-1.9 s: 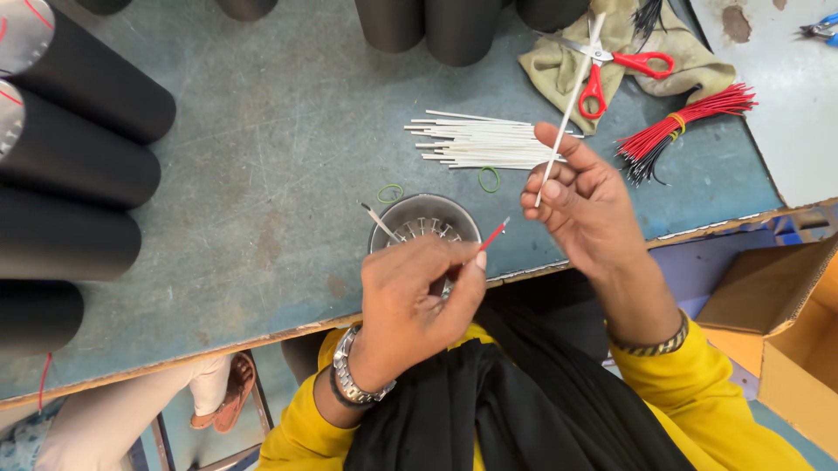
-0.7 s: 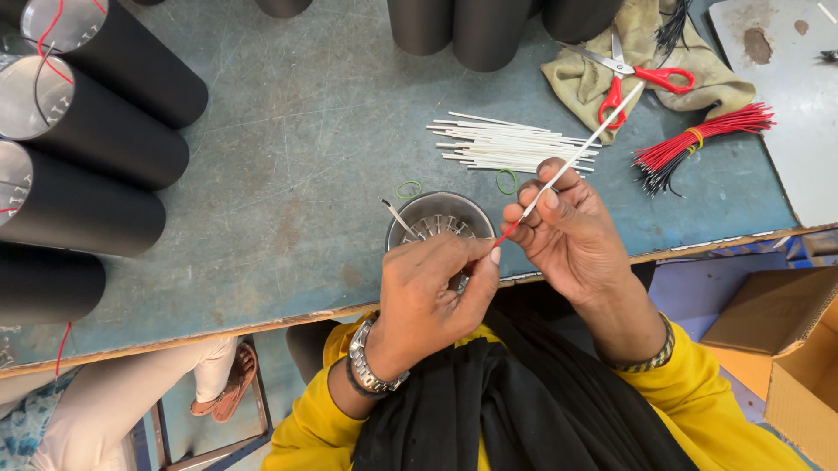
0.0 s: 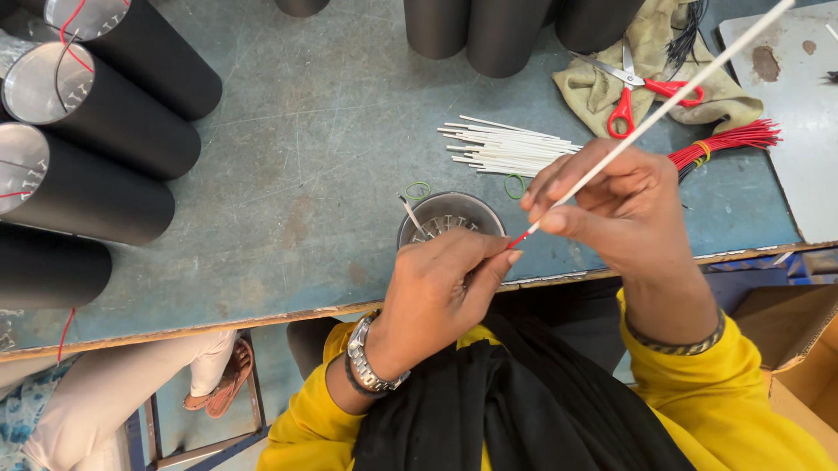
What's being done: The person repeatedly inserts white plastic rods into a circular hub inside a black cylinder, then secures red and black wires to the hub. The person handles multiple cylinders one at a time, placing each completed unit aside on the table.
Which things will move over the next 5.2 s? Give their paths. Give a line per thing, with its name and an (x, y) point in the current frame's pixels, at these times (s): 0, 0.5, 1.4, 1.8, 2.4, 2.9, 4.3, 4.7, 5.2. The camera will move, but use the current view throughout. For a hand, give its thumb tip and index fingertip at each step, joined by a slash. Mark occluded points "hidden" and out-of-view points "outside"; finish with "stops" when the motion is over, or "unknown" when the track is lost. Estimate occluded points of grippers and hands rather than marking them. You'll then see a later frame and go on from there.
black cylinder with metal hub: (449, 229) (449, 229) (493, 241) (492, 243) (484, 254) (484, 254) hidden hidden hidden
white plastic rod: (661, 114) (615, 228) (560, 200) (570, 208) (507, 220) hidden hidden hidden hidden
red wire: (517, 241) (497, 256) (514, 234) (510, 243) hidden hidden hidden hidden hidden
black wire: (59, 76) (59, 76) (59, 76) (59, 76) (59, 76) (59, 76) (59, 76) (59, 76) (187, 136)
red wire: (67, 35) (67, 35) (67, 35) (67, 35) (67, 35) (67, 35) (67, 35) (67, 35) (253, 116)
left hand: (511, 256)/(504, 248) (485, 265)/(484, 260) (536, 290)/(526, 275) (519, 307)/(507, 286) (524, 196)/(515, 184) (571, 230)/(516, 206) unknown
right hand: (543, 222)/(552, 201) (511, 256)/(513, 242) (538, 228)/(550, 210) (530, 250)/(534, 240) (501, 247)/(490, 202) (530, 232)/(530, 226) (532, 158)/(538, 137) (531, 161)/(534, 144) (561, 145)/(561, 135)

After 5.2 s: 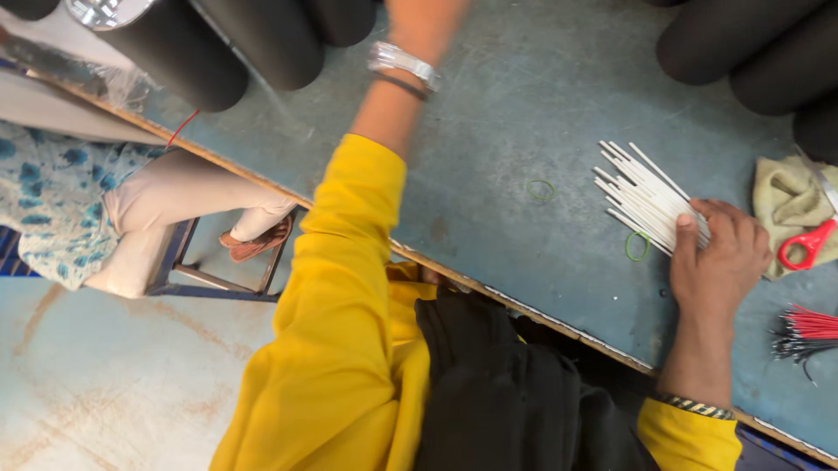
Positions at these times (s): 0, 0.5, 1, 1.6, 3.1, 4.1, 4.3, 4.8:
black cylinder with metal hub: (340, 18) (368, 21) (558, 250) (600, 245) (590, 252) stops
white plastic rod: hidden hidden hidden (768, 138) (776, 215) (830, 225) (713, 209) (558, 228)
black wire: (350, 24) (432, 152) (518, 285) (572, 289) (606, 242) (583, 219) (581, 225) hidden
red wire: (420, 14) (524, 161) (641, 324) (670, 305) (649, 308) stops
right hand: (687, 230)/(694, 220) (686, 217)/(695, 211) (677, 207)/(677, 201) (710, 184)/(729, 177) (668, 238)/(693, 213) (632, 223)/(652, 209) (605, 224)/(617, 208) (564, 232)/(567, 226)

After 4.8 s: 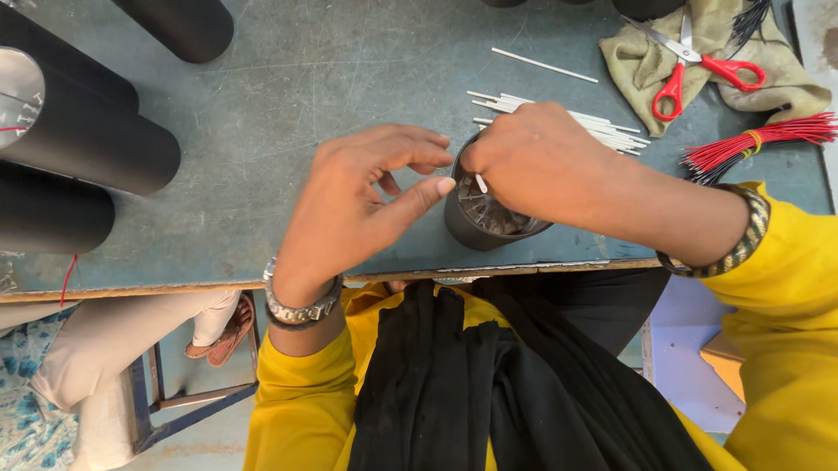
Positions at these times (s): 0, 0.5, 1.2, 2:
white plastic rod: (481, 182) (471, 152) hidden hidden
left hand: (441, 184)/(441, 159) (442, 171)/(443, 150) (522, 154)/(494, 154) (560, 233)/(567, 194)
right hand: (487, 183)/(487, 176) (472, 187)/(487, 177) (490, 175)/(500, 171) (597, 80)/(588, 71)

